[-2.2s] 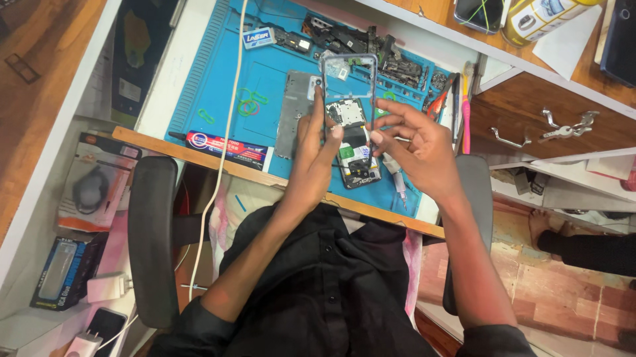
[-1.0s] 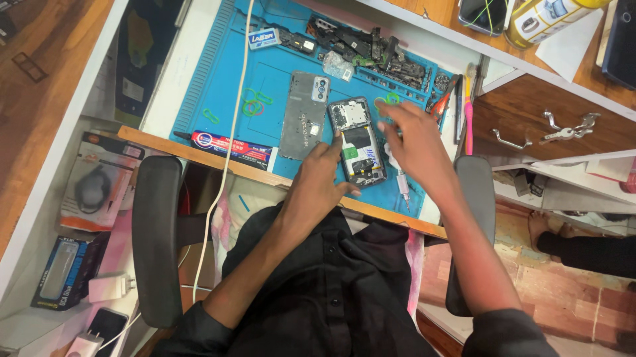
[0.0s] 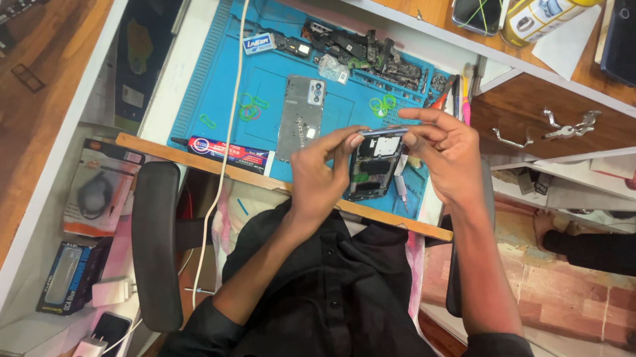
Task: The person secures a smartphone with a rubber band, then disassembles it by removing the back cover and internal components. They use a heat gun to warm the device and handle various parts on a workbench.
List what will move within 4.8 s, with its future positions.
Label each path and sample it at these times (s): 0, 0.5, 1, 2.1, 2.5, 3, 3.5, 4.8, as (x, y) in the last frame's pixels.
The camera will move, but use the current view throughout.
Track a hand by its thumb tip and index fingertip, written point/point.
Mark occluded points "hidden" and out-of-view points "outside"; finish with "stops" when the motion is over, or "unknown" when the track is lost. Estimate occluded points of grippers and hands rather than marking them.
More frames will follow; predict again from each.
opened smartphone with exposed battery: (376, 164) (381, 157) (371, 156) (349, 122) (339, 128) (328, 113) (319, 110) (274, 224)
blue-grey phone frame: (376, 164) (380, 155) (370, 154) (349, 122) (339, 128) (328, 113) (318, 110) hidden
left hand: (357, 137)/(363, 128) (357, 143)/(367, 134) (362, 143)/(362, 132) (328, 124)/(324, 103) (329, 141)/(313, 108) (320, 136)/(296, 106) (314, 137)/(285, 110) (231, 181)/(315, 184)
right hand: (404, 134)/(401, 119) (405, 140)/(407, 131) (389, 142)/(393, 130) (382, 145)/(371, 135) (375, 147)/(366, 139) (376, 140)/(363, 136) (353, 153)/(340, 157) (320, 175)/(321, 183)

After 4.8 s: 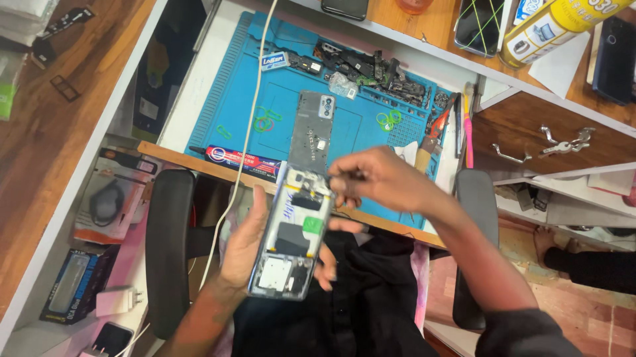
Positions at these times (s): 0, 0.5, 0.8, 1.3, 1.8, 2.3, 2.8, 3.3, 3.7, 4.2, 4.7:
opened smartphone with exposed battery: (292, 232) (277, 218) (265, 212) (239, 131) (277, 117) (263, 117) (259, 117) (256, 119) (260, 121) stops
blue electric tool with white cord: hidden outside (304, 84) (363, 224) (343, 264) (337, 262) (335, 270) (335, 262) stops
left hand: (253, 189)/(333, 194) (237, 181)/(318, 177) (220, 170)/(305, 152) (175, 94)/(242, 67) (224, 81)/(284, 56) (206, 90)/(261, 56) (196, 93)/(254, 48) (197, 101)/(271, 77) (202, 101)/(276, 88) (205, 106)/(286, 95) (200, 109)/(286, 103)

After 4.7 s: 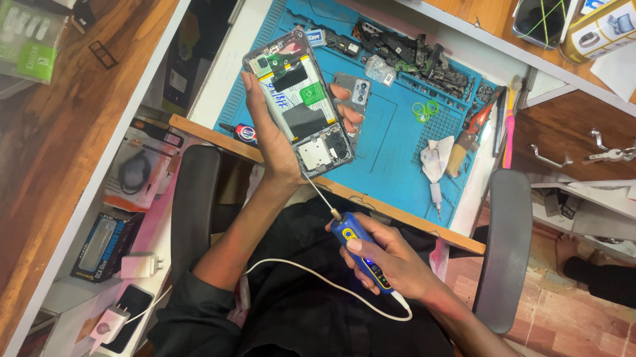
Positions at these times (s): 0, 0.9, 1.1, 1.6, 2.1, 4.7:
opened smartphone with exposed battery: (299, 103) (308, 109) (306, 106) (310, 112) (342, 135) (409, 143)
blue electric tool with white cord: (362, 252) (360, 248) (364, 248) (361, 249) (414, 233) (470, 182)
left hand: (239, 82)/(326, 83) (249, 85)/(333, 87) (247, 84)/(331, 86) (251, 90)/(328, 85) (304, 90)/(354, 71) outside
right hand: (350, 241)/(331, 228) (350, 238)/(331, 222) (353, 239)/(334, 222) (348, 238)/(331, 223) (408, 225)/(387, 197) (454, 167)/(467, 155)

